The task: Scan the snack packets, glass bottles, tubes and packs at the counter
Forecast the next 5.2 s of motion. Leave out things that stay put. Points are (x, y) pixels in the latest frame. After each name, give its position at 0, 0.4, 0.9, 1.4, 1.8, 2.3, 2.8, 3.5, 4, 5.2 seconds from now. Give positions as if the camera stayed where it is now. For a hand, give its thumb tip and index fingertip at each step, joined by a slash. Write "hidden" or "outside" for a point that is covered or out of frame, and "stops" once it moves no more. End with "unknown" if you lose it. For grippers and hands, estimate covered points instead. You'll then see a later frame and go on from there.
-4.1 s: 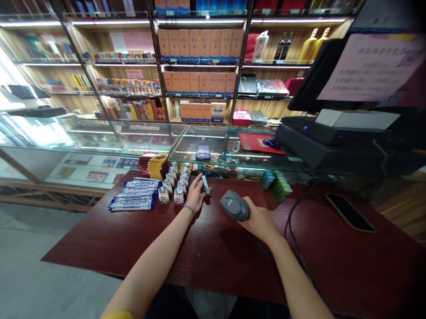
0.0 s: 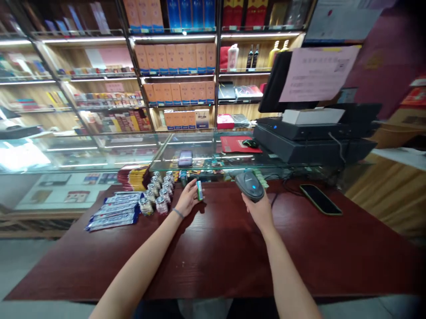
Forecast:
gray barcode scanner: hidden (208, 213) (208, 215) (213, 208) (216, 205) (217, 205) (217, 205) (224, 196) (267, 184) (234, 196)
small blue gum pack: (200, 191) (187, 191) (186, 191) (184, 188) (182, 184) (183, 179) stops
left hand: (198, 185)/(197, 180) (185, 187)/(185, 182) (184, 187)/(184, 182) (187, 190)/(183, 183) (185, 187)/(181, 181) (185, 184)/(181, 178) (185, 185)/(181, 178) (194, 184)/(190, 174) (241, 183)/(239, 171) (208, 181)/(205, 174)

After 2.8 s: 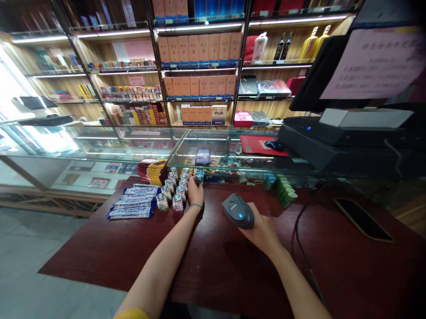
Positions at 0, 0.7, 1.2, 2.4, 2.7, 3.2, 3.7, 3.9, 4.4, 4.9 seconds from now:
gray barcode scanner: (238, 211) (247, 202) (300, 195) (258, 203) (248, 205) (225, 221) (229, 218) (231, 215) (237, 211) (239, 212)
small blue gum pack: hidden hidden hidden (230, 186) (207, 194) (204, 194) (203, 194) (202, 189) (199, 184) (199, 180)
left hand: (202, 183)/(198, 176) (213, 185)/(209, 174) (264, 189)/(264, 175) (229, 184)/(225, 175) (207, 190)/(205, 181) (202, 190)/(201, 182) (202, 190)/(200, 182) (206, 192)/(200, 181) (204, 187)/(196, 181) (205, 184)/(197, 179)
right hand: (240, 222)/(242, 210) (249, 214)/(253, 205) (294, 204)/(301, 200) unknown

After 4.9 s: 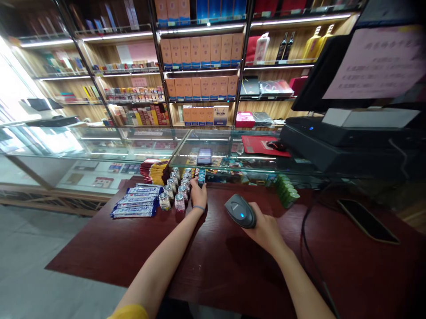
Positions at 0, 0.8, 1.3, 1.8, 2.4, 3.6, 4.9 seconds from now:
gray barcode scanner: (240, 212) (254, 201) (302, 193) (329, 198) (328, 189) (239, 235) (251, 226)
small blue gum pack: hidden hidden hidden hidden (270, 180) (204, 197) (200, 185)
left hand: (206, 184)/(199, 179) (211, 184)/(203, 173) (258, 184)/(259, 173) (270, 186)/(275, 173) (273, 183)/(273, 180) (204, 194)/(203, 185) (203, 189)/(198, 183)
right hand: (243, 221)/(245, 209) (254, 212)/(259, 204) (297, 204)/(304, 196) (326, 210)/(334, 204) (321, 199)/(328, 190) (249, 244)/(244, 231) (260, 236)/(253, 221)

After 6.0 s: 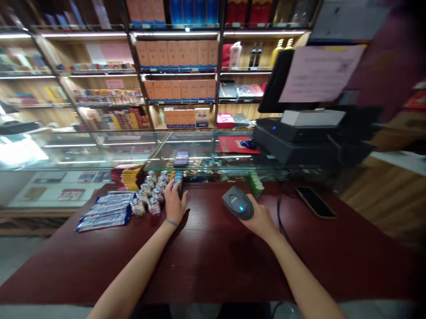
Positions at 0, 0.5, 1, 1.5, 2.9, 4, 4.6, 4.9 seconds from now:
gray barcode scanner: (238, 203) (289, 187) (301, 188) (276, 189) (224, 216) (239, 206) (240, 205) (249, 197)
small green gum pack: (258, 190) (258, 190) (258, 188) (221, 192) (198, 193) (192, 177) stops
left hand: (187, 191)/(181, 181) (249, 194)/(247, 181) (260, 195)/(262, 187) (220, 188)/(217, 182) (197, 191)/(194, 184) (195, 177)/(191, 173) (196, 177)/(190, 172) (203, 182)/(192, 171)
right hand: (240, 212)/(242, 202) (283, 196)/(288, 187) (294, 196)/(298, 189) (269, 198)/(271, 190) (232, 224)/(229, 212) (241, 214)/(240, 202) (241, 213)/(241, 202) (249, 205)/(251, 195)

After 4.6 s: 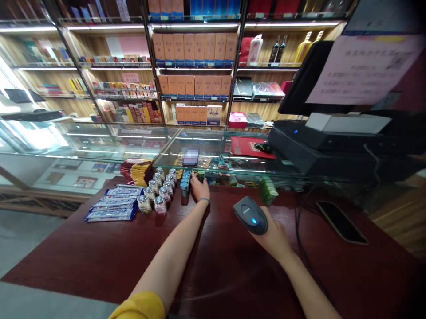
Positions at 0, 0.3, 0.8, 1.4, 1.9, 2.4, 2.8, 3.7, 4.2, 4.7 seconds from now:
gray barcode scanner: (251, 215) (262, 208) (316, 201) (316, 202) (275, 204) (229, 233) (231, 232) (242, 222) (249, 221) (251, 221)
small green gum pack: (272, 196) (272, 196) (272, 196) (272, 197) (221, 198) (203, 196) (203, 196) (202, 185) (201, 180) (200, 179)
left hand: (205, 179)/(198, 173) (212, 185)/(201, 172) (269, 204)/(268, 189) (271, 202)/(273, 197) (220, 194)/(218, 187) (201, 192)/(201, 185) (201, 192)/(201, 185) (207, 188)/(202, 183) (204, 182)/(201, 178) (205, 181)/(200, 176)
right hand: (252, 225)/(253, 213) (261, 217)/(265, 206) (303, 208)/(305, 205) (305, 208)/(308, 203) (270, 214)/(275, 206) (238, 242)/(233, 222) (240, 242)/(235, 227) (249, 232)/(246, 218) (254, 232)/(251, 217) (255, 231)/(252, 215)

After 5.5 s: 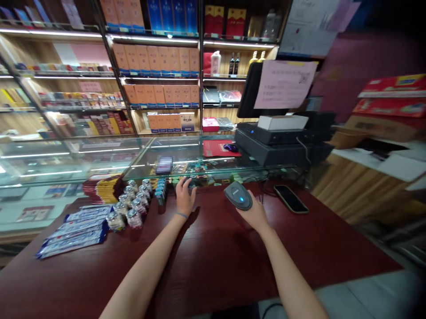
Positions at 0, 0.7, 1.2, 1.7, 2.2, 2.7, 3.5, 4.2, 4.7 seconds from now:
gray barcode scanner: (238, 196) (273, 185) (265, 186) (222, 205) (206, 224) (207, 222) (212, 216) stops
small green gum pack: (237, 185) (238, 185) (231, 188) (181, 198) (179, 196) (179, 198) (176, 192) (177, 185) (176, 186)
left hand: (196, 188)/(192, 179) (241, 191)/(241, 181) (229, 186)/(226, 182) (179, 194)/(178, 186) (177, 193)/(176, 187) (178, 194)/(177, 187) (179, 196)/(174, 190) (180, 190)/(173, 185) (180, 190)/(172, 183)
right hand: (237, 205)/(240, 197) (264, 192)/(267, 189) (259, 194)/(263, 190) (223, 215)/(225, 201) (214, 232)/(211, 220) (215, 230)/(211, 219) (218, 225)/(215, 214) stops

